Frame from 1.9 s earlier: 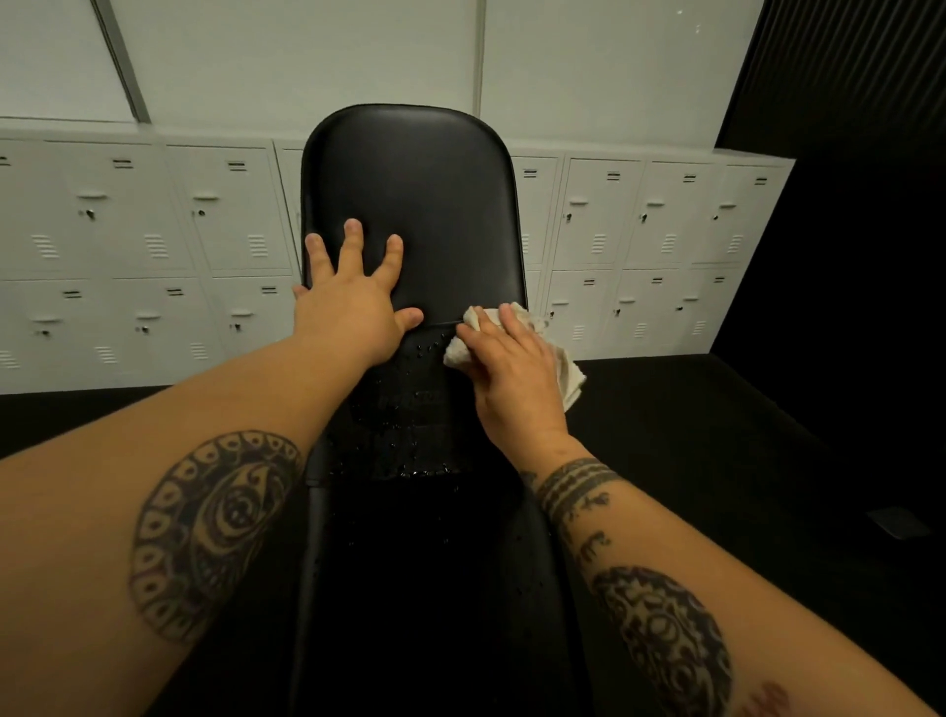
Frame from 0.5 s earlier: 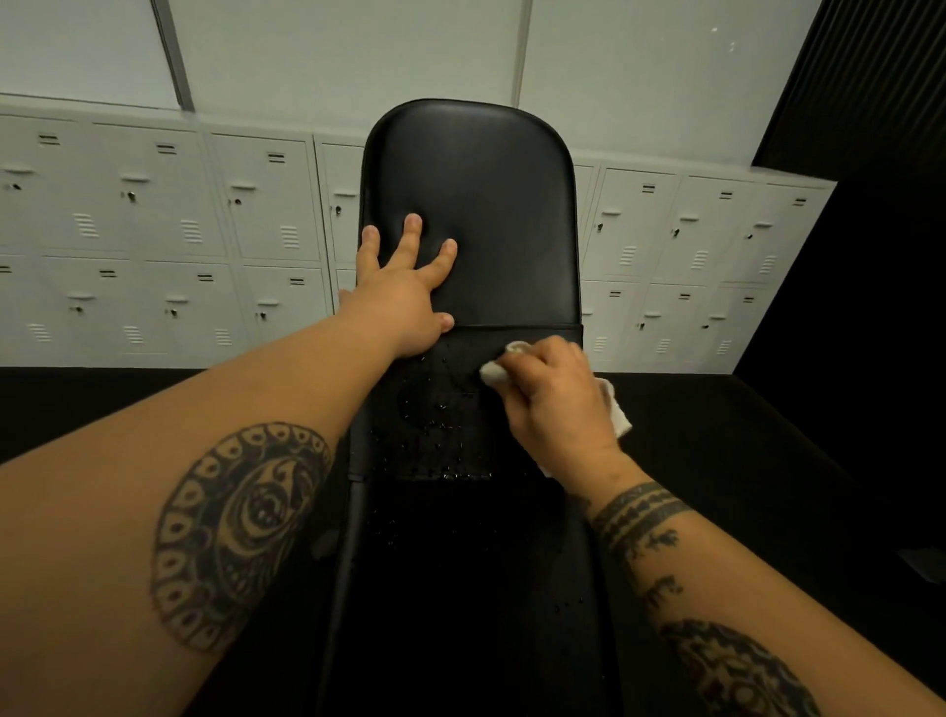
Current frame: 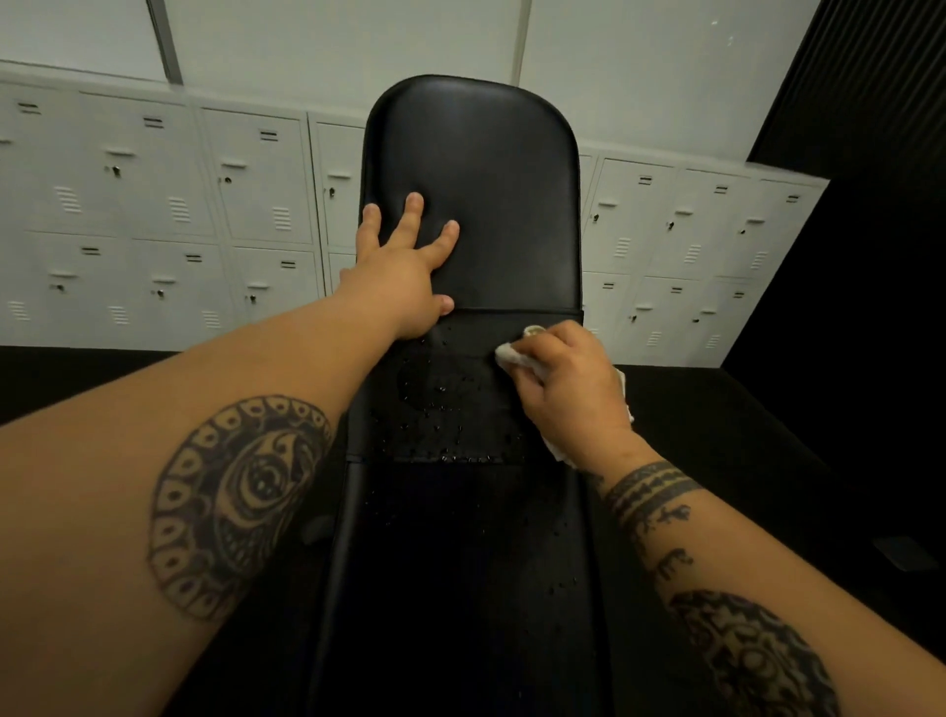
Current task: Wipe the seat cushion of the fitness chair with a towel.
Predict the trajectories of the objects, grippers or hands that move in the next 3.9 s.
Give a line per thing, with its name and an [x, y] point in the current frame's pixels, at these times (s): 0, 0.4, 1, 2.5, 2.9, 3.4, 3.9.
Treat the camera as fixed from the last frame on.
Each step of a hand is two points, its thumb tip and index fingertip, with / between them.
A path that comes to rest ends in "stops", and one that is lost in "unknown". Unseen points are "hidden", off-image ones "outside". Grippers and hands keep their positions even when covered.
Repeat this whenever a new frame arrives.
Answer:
white towel: [559, 387] [541, 391] [561, 346] [561, 407] [542, 453] [536, 457] [546, 450]
left hand: [447, 299]/[450, 220] [448, 299]/[450, 217] [583, 258]/[575, 261] [418, 338]/[399, 268] stops
right hand: [510, 363]/[515, 348] [480, 367]/[485, 361] [574, 243]/[568, 263] [555, 387]/[554, 360] [530, 451]/[524, 415] [524, 455]/[515, 429] [530, 447]/[522, 419]

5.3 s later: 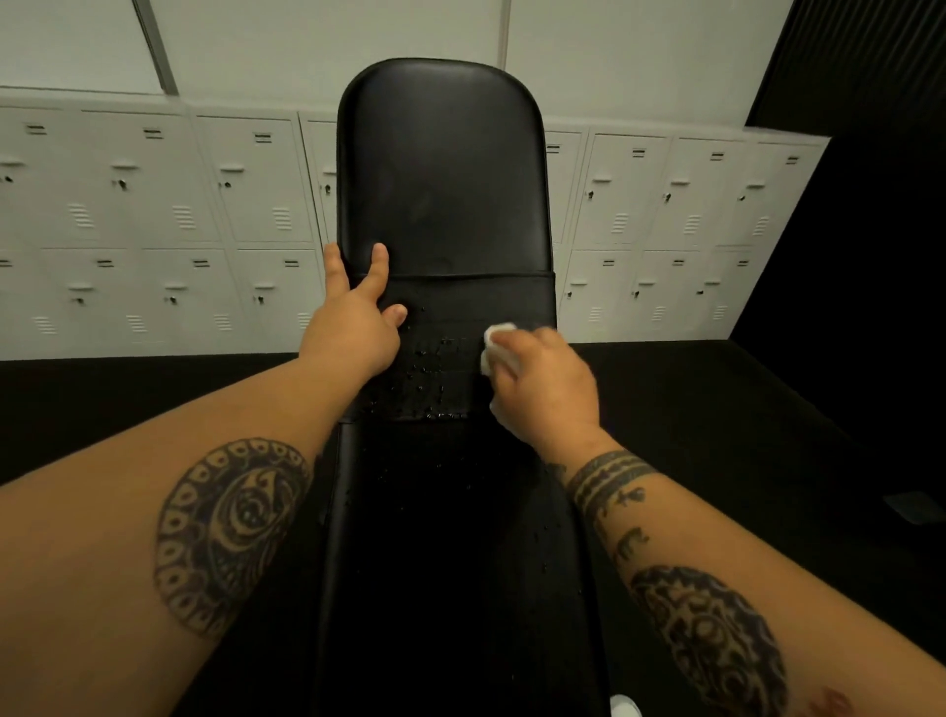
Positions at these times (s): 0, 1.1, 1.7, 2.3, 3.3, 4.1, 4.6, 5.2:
white towel: [504, 365] [322, 339] [388, 314] [382, 315] [369, 301] [439, 271] [337, 286] [359, 372]
left hand: [398, 308]/[378, 243] [332, 277]/[329, 272] [399, 276]/[390, 259] [381, 269]/[377, 262] [368, 250]/[375, 241] [435, 223]/[433, 209] [328, 234]/[319, 222] [361, 348]/[362, 329]
right hand: [498, 356]/[493, 337] [557, 282]/[574, 280] [535, 277]/[558, 277] stops

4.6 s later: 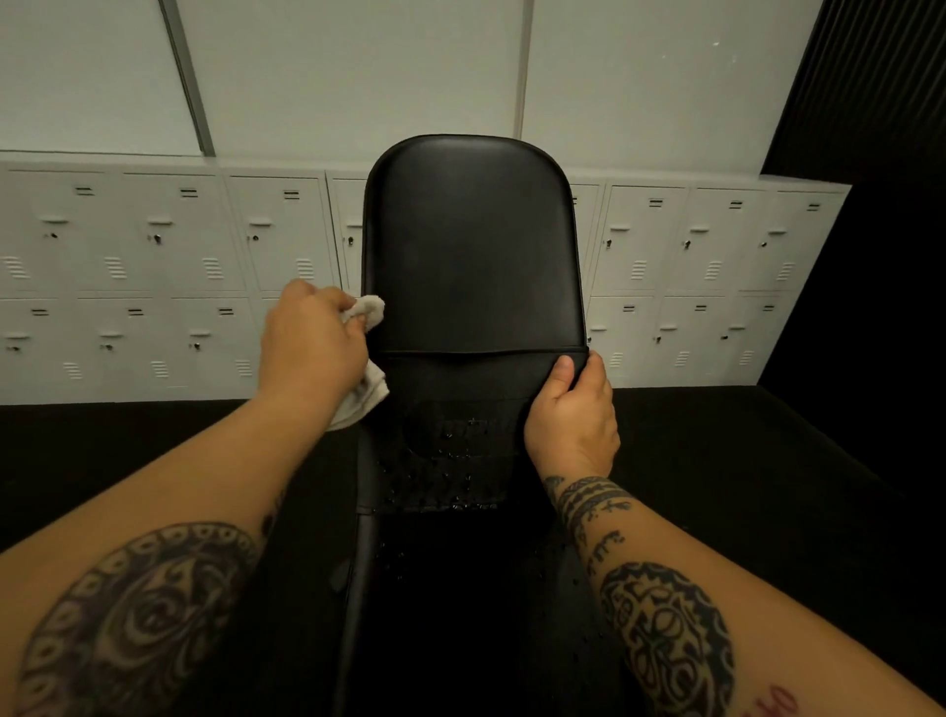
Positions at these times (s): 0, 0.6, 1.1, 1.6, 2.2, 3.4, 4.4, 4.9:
white towel: [359, 362] [380, 458] [376, 468] [356, 519] [446, 425] [469, 433] [388, 520] [379, 485]
left hand: [352, 310]/[343, 297] [383, 433]/[384, 410] [378, 425]/[378, 416] [388, 451]/[385, 447] [445, 367]/[459, 363] [378, 415]/[384, 396] [376, 416]/[376, 395] [352, 407]/[369, 397]
right hand: [569, 357]/[598, 347] [569, 357]/[595, 351] [569, 360]/[599, 350] [569, 362]/[599, 353] [439, 383]/[436, 363] [471, 442]/[468, 418] [372, 502]/[386, 498] [370, 499]/[375, 479]

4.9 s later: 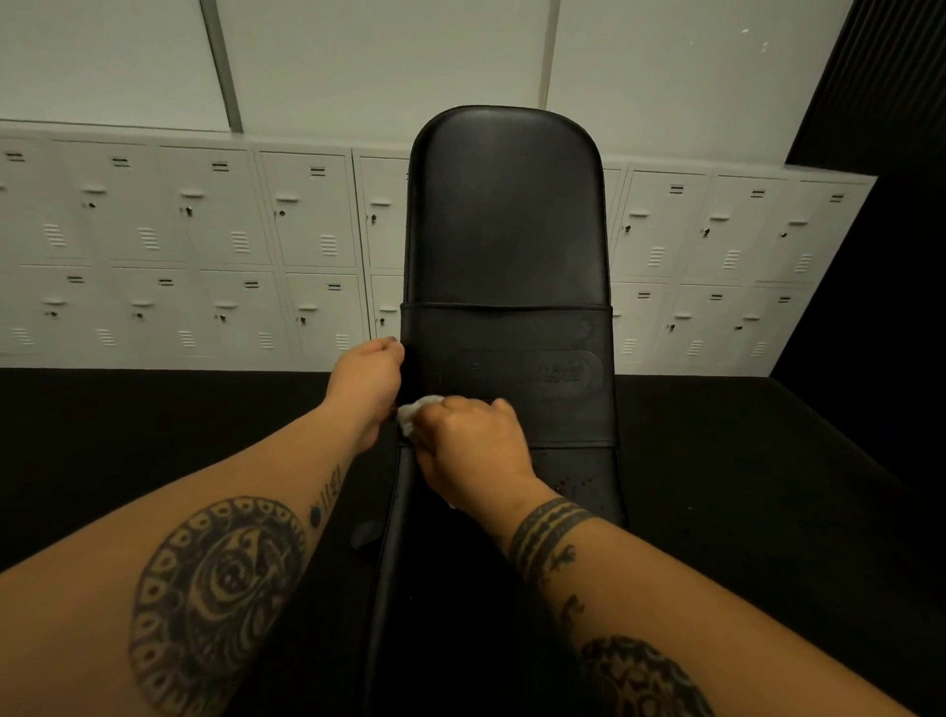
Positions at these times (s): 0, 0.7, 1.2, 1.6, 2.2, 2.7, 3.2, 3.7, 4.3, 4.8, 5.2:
white towel: [421, 418] [416, 375] [418, 312] [442, 347] [422, 320] [507, 314] [587, 385] [507, 377] [546, 301] [565, 326] [593, 378]
left hand: [396, 351]/[410, 344] [384, 295]/[422, 317] [399, 321]/[416, 328] [417, 261]/[427, 281] [406, 235]/[431, 263] [428, 240]/[409, 209] [463, 286]/[451, 255] [443, 298]/[451, 257] [437, 295]/[447, 255] [427, 293]/[442, 256] [440, 307]/[439, 276]
right hand: [414, 428]/[416, 414] [404, 405]/[391, 386] [403, 333]/[400, 322] [439, 369]/[433, 355] [421, 334]/[412, 325] [506, 342]/[499, 321] [576, 389]/[578, 367] [480, 402]/[488, 395] [540, 300]/[540, 292] [553, 323]/[553, 307] [606, 316]/[604, 311]

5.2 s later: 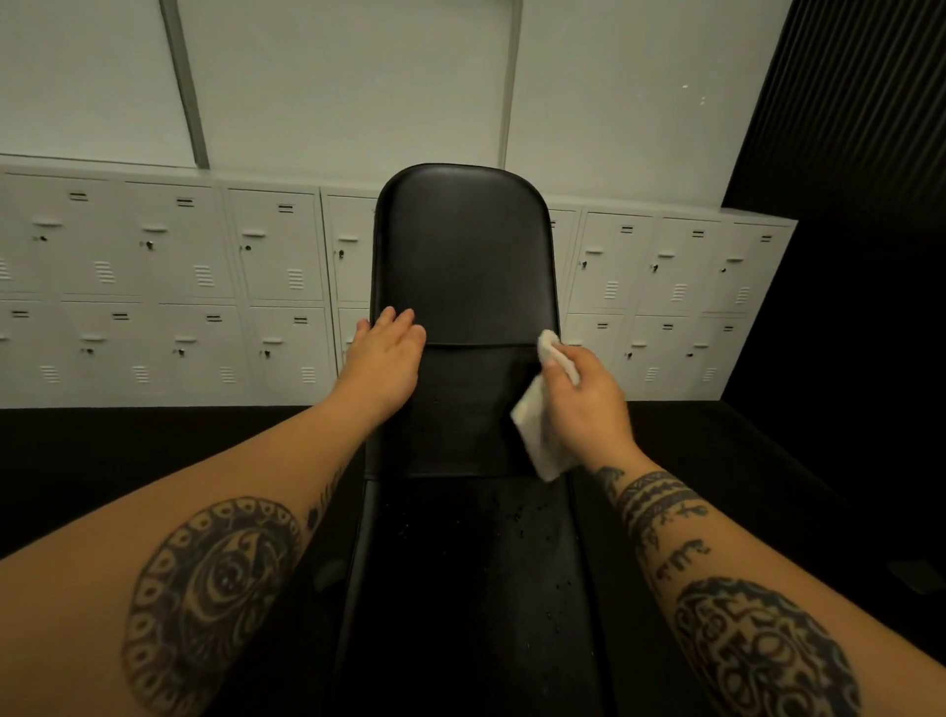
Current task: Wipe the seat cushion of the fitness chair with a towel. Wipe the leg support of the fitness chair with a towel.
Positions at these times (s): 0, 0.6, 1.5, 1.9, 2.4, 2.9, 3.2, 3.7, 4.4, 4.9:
white towel: [544, 409] [502, 515] [565, 520] [549, 488] [538, 494] [533, 503] [554, 492] [537, 500] [521, 561] [527, 584]
left hand: [403, 347]/[402, 317] [522, 444]/[509, 450] [565, 465]/[578, 483] [491, 417]/[481, 355] [497, 435]/[483, 354] [496, 432]/[484, 355] [495, 434]/[484, 357] [478, 449]/[489, 375] [477, 448]/[497, 388] [474, 446]/[496, 389]
right hand: [552, 354]/[552, 348] [525, 454]/[516, 457] [567, 517]/[584, 485] [536, 498]/[542, 477] [535, 504]/[532, 488] [527, 510]/[530, 494] [548, 494]/[551, 481] [538, 518]/[540, 481] [506, 572]/[490, 530] [513, 595]/[490, 552]

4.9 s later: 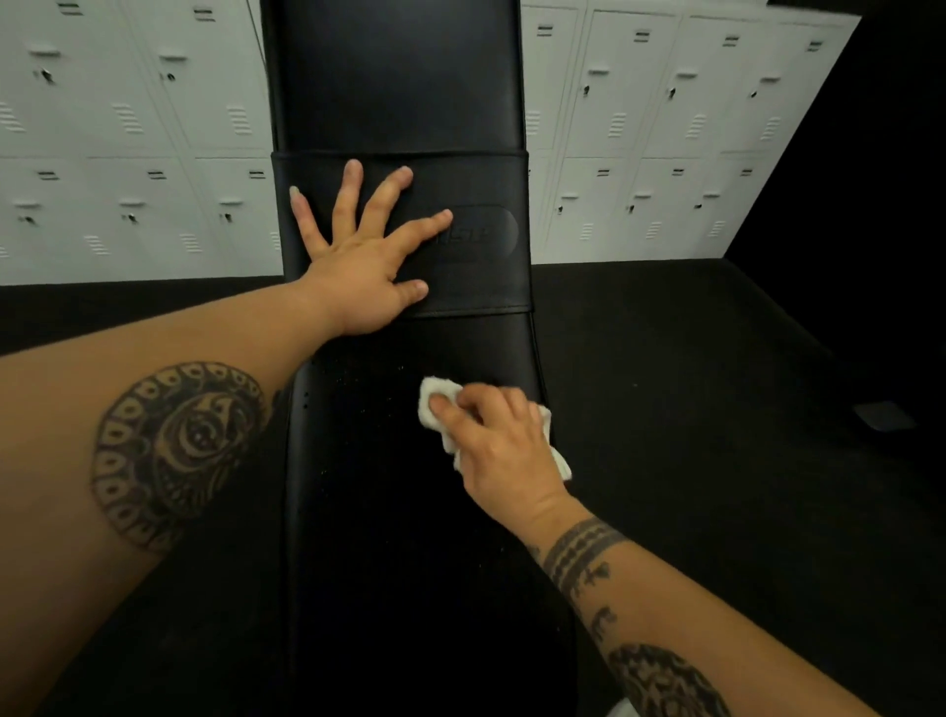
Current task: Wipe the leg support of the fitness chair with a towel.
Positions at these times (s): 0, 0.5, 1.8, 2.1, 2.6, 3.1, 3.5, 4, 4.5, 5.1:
white towel: [480, 424] [518, 355] [501, 403] [501, 348] [548, 395] [435, 314] [212, 317] [301, 360] [374, 377] [323, 362]
left hand: [421, 283]/[444, 211] [422, 284]/[442, 210] [424, 285]/[443, 210] [423, 283]/[443, 210] [425, 284]/[444, 211] [429, 213]/[459, 239] [179, 269]/[166, 263] [353, 337]/[285, 313] [412, 417]/[416, 351] [380, 379]/[338, 310]
right hand: [465, 435]/[441, 395] [515, 354]/[538, 321] [460, 421]/[489, 358] [465, 333]/[520, 289] [553, 363]/[554, 376] [480, 222]/[449, 254] [506, 242]/[503, 236] [518, 262]/[542, 252] [518, 266]/[545, 250] [519, 270]/[544, 251]

